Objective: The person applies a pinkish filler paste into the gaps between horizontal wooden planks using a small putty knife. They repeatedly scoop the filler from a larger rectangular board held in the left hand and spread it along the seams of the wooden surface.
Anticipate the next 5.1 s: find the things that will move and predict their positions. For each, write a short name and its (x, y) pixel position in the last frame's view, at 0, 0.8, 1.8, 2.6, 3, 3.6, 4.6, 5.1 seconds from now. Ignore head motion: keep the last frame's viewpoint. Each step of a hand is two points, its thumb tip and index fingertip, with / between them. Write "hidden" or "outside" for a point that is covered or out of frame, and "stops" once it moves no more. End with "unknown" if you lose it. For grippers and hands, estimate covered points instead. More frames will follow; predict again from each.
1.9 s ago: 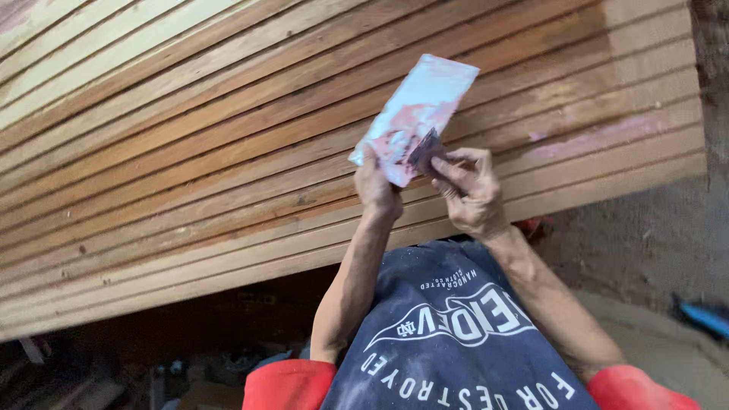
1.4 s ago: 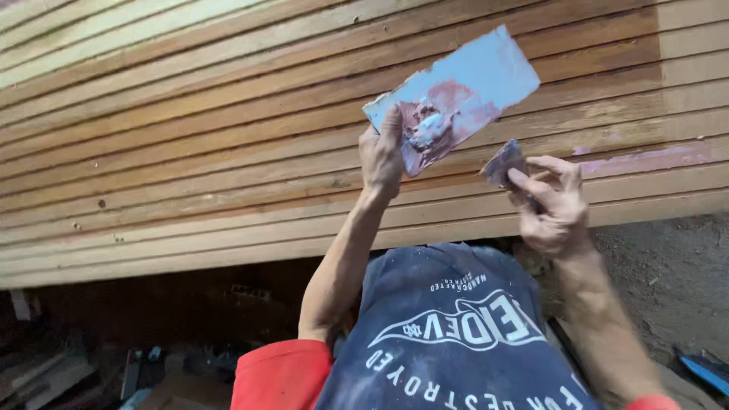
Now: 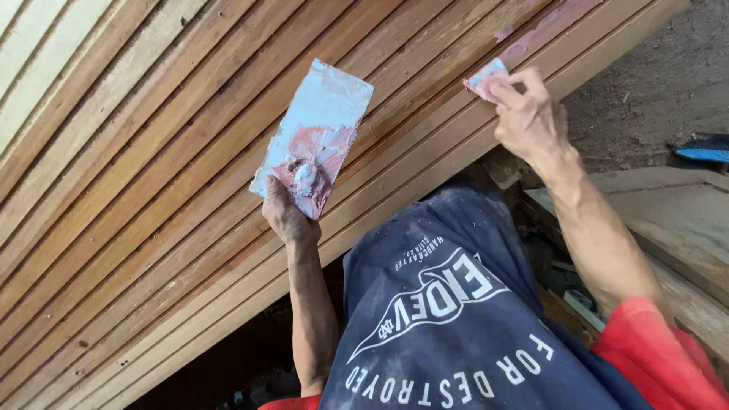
rectangular filler mixing board: (316, 137) (366, 128) (403, 92) (338, 125) (308, 155) (320, 153) (301, 138) (289, 128)
small putty knife: (493, 84) (540, 48) (629, 0) (487, 101) (464, 117) (434, 134) (356, 165) (315, 206)
left hand: (266, 180)/(280, 157) (316, 161)/(327, 146) (351, 118)/(360, 108) (288, 159)/(302, 142) (261, 189)/(276, 170) (271, 188)/(285, 172) (260, 178)/(278, 162) (240, 179)/(260, 159)
right hand: (501, 105)/(491, 95) (550, 72)/(539, 59) (644, 24)/(627, 13) (485, 117)/(479, 106) (474, 140)/(461, 126) (441, 154)/(430, 145) (368, 193)/(362, 174) (327, 215)/(317, 208)

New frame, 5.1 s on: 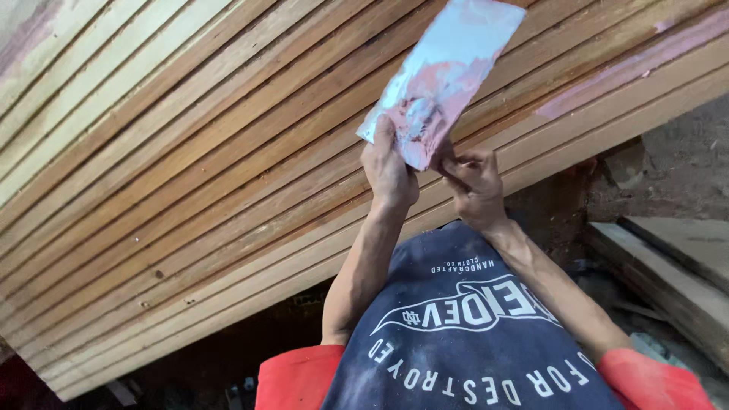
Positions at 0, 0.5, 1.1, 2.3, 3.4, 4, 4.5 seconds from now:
rectangular filler mixing board: (442, 77) (402, 85) (453, 112) (390, 143) (353, 135) (385, 135) (371, 148)
small putty knife: (444, 161) (550, 180) (580, 157) (529, 218) (599, 191) (432, 199) (382, 200)
left hand: (380, 120)/(398, 107) (359, 128)/(376, 112) (414, 139)/(423, 125) (350, 164)/(365, 151) (314, 161)/(329, 147) (331, 159)/(347, 150) (324, 171)/(344, 167)
right hand: (451, 173)/(449, 162) (541, 185)/(539, 174) (561, 182)/(582, 158) (524, 227)/(521, 222) (580, 206)/(597, 190) (445, 225)/(435, 202) (414, 218)/(384, 206)

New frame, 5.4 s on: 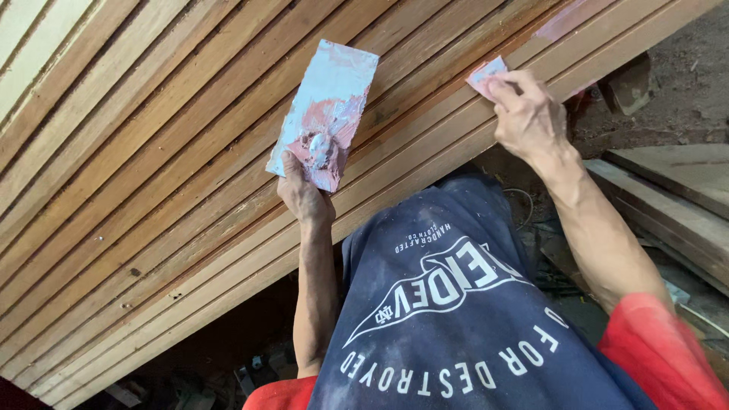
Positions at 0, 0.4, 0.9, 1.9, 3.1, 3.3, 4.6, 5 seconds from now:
rectangular filler mixing board: (326, 114) (324, 119) (329, 112) (395, 57) (319, 114) stops
small putty knife: (492, 81) (514, 80) (538, 61) outside (469, 111) (461, 104) (466, 113) (433, 122)
left hand: (283, 156)/(297, 136) (283, 157)/(298, 137) (291, 152)/(307, 132) (356, 96)/(367, 80) (280, 151)/(293, 134) (279, 155)/(293, 138) (280, 152)/(294, 136) (283, 157)/(298, 141)
right hand: (502, 104)/(492, 93) (526, 94)/(517, 86) (548, 81)/(538, 71) (638, 14)/(627, 3) (473, 129)/(464, 115) (467, 130)/(456, 116) (467, 131)/(461, 114) (441, 148)/(430, 134)

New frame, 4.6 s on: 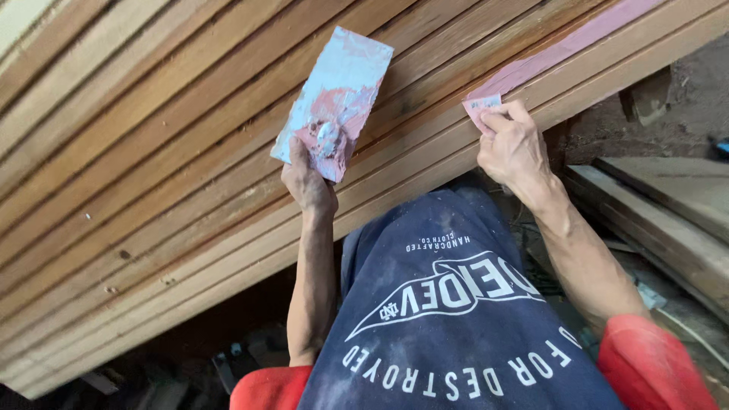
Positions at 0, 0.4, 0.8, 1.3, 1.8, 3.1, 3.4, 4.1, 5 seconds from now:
rectangular filler mixing board: (335, 102) (337, 106) (332, 106) (310, 112) (294, 131) (293, 135) (307, 125) (351, 100) (350, 88)
small putty knife: (485, 114) (451, 120) (515, 130) (512, 89) (455, 119) (457, 119) (529, 85) (541, 73) (530, 76)
left hand: (292, 141)/(305, 125) (294, 146)/(309, 130) (291, 149)/(304, 133) (264, 143)/(283, 127) (249, 162)/(268, 145) (256, 174)/(273, 155) (271, 166)/(289, 144) (308, 138)/(321, 118) (305, 128)/(316, 111)
right hand: (485, 132)/(480, 115) (457, 148)/(447, 133) (511, 121)/(502, 115) (513, 92)/(506, 97) (461, 145)/(456, 128) (470, 131)/(459, 123) (542, 110)/(530, 95) (540, 99)/(528, 85) (528, 84)/(528, 91)

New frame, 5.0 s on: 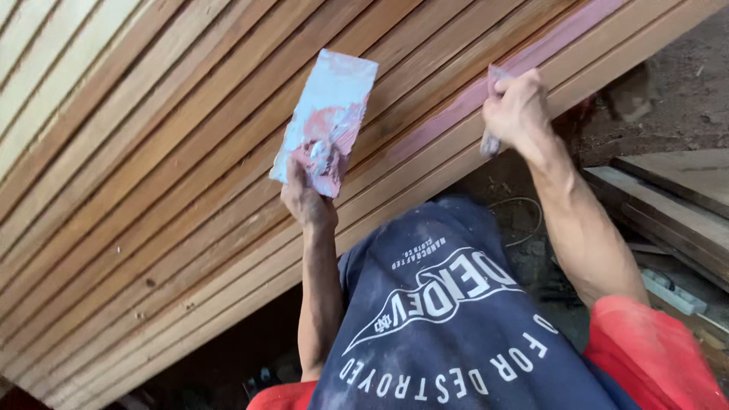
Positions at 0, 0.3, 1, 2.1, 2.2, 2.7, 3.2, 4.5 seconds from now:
rectangular filler mixing board: (327, 121) (286, 157) (276, 180) (258, 182) (249, 185) (233, 212) (242, 215) (199, 202)
small putty knife: (497, 91) (396, 167) (394, 167) (323, 211) (280, 235) (284, 256) (364, 182) (359, 194)
left hand: (288, 161)/(300, 144) (252, 198)/(266, 179) (242, 216)/(259, 200) (226, 222)/(244, 203) (219, 225)/(238, 208) (209, 257)/(227, 237) (218, 261)/(230, 237) (164, 234)/(181, 211)
right hand: (495, 99)/(496, 105) (408, 185)/(398, 169) (401, 189)/(392, 178) (335, 226)/(327, 212) (302, 248)/(284, 238) (308, 264)/(287, 259) (372, 202)/(361, 189) (371, 206)/(362, 193)

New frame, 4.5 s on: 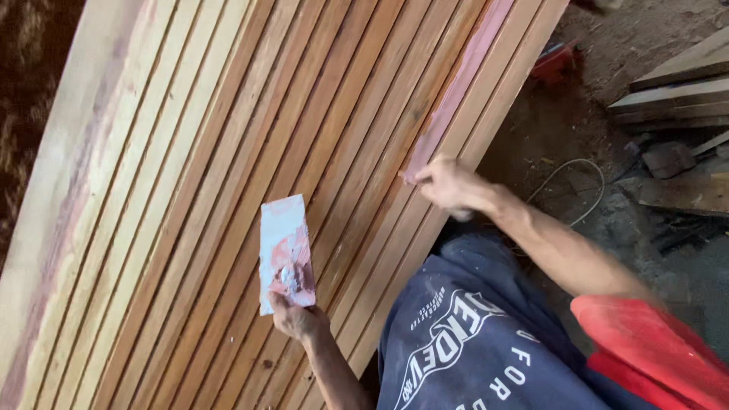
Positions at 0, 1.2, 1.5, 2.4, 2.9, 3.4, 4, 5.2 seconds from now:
rectangular filler mixing board: (286, 254) (343, 166) (352, 151) (344, 155) (365, 115) (398, 76) (416, 45) (425, 19)
small putty knife: (419, 178) (490, 35) (505, 18) (470, 77) outside outside outside outside
left hand: (267, 290)/(273, 269) (325, 206)/(330, 189) (335, 188)/(341, 172) (327, 188)/(331, 172) (349, 153)/(351, 141) (385, 112)/(385, 100) (403, 80)/(402, 72) (411, 47)/(410, 43)
right hand: (435, 181)/(421, 176) (513, 46)/(497, 41) (526, 26)/(512, 23) (484, 78)/(471, 82) outside outside outside outside

